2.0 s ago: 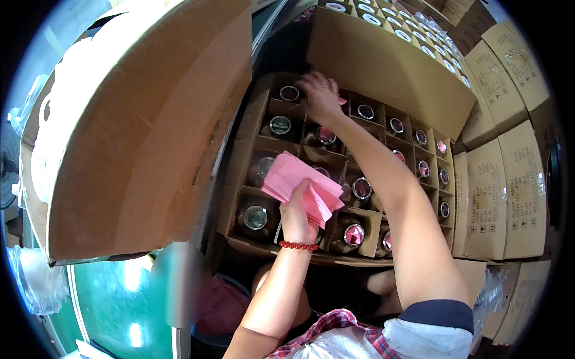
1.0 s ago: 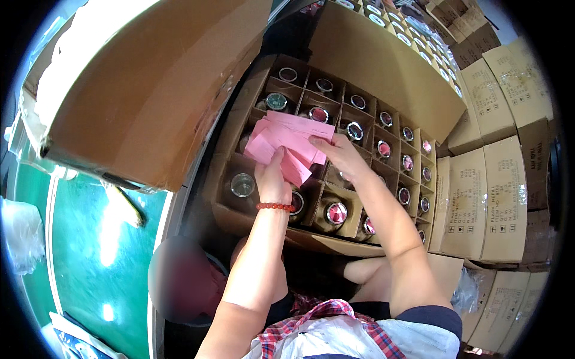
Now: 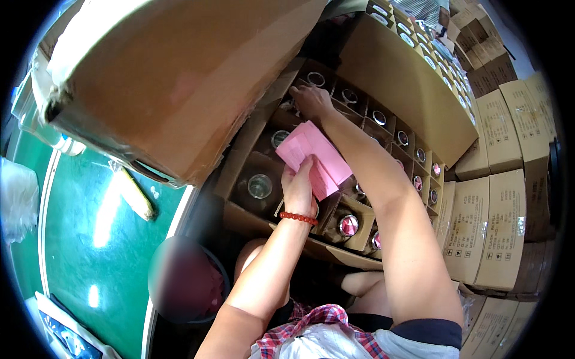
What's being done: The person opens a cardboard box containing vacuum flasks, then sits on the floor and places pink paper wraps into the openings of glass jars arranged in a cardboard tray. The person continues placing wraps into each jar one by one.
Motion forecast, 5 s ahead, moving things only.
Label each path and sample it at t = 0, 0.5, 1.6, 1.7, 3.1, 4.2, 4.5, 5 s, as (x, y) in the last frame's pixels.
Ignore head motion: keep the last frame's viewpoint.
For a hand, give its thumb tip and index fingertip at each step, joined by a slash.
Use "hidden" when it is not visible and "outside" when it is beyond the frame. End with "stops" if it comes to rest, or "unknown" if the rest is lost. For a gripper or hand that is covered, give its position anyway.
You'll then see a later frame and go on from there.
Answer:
bunch of pink paper wraps: (314, 157) (317, 149) (362, 250) (359, 249) (359, 234) (335, 183) (310, 169) (273, 257)
left hand: (308, 156)/(305, 150) (305, 155)/(298, 145) (363, 245)/(372, 243) (361, 244)/(370, 242) (354, 230)/(366, 224) (328, 168)/(331, 158) (295, 160)/(302, 155) (252, 229)/(275, 218)
right hand: (297, 99)/(296, 93) (316, 99)/(311, 89) (291, 135)/(285, 132) (289, 132)/(283, 129) (285, 131)/(283, 109) (290, 152)/(285, 135) (345, 181)/(336, 167) (288, 277)/(284, 264)

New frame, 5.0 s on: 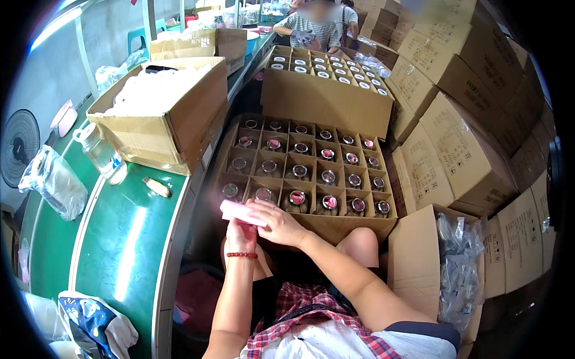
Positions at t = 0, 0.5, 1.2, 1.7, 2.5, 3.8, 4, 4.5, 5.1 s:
bunch of pink paper wraps: (243, 213) (245, 229) (258, 190) (257, 197) hidden (268, 182) stops
pink paper wrap: hidden hidden hidden (204, 299) (210, 271) (243, 259) (249, 260) (226, 175) (233, 192)
left hand: (231, 210)/(244, 201) (244, 261)/(244, 249) (223, 308)/(211, 301) (213, 308)/(203, 300) (206, 282)/(205, 281) (223, 243)/(221, 238) (214, 229)/(224, 236) (234, 179)/(228, 166) (230, 193)/(231, 191)
right hand: (258, 228)/(249, 213) (278, 226)/(269, 222) (274, 187)/(270, 186) (274, 196)/(271, 192) (257, 198)/(257, 193) (261, 265)/(257, 254) (259, 269)/(254, 246) (239, 184)/(236, 178) (253, 201)/(254, 191)

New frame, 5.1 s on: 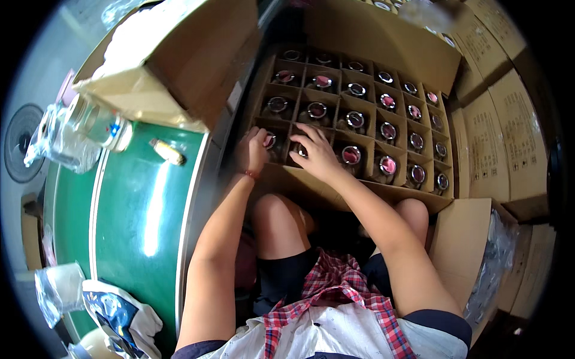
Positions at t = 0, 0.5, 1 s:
left hand: (264, 141)/(266, 139) (251, 160)/(253, 144) (125, 55)/(119, 13)
right hand: (293, 154)/(295, 141) (336, 200)/(334, 191) (352, 205)/(347, 199)

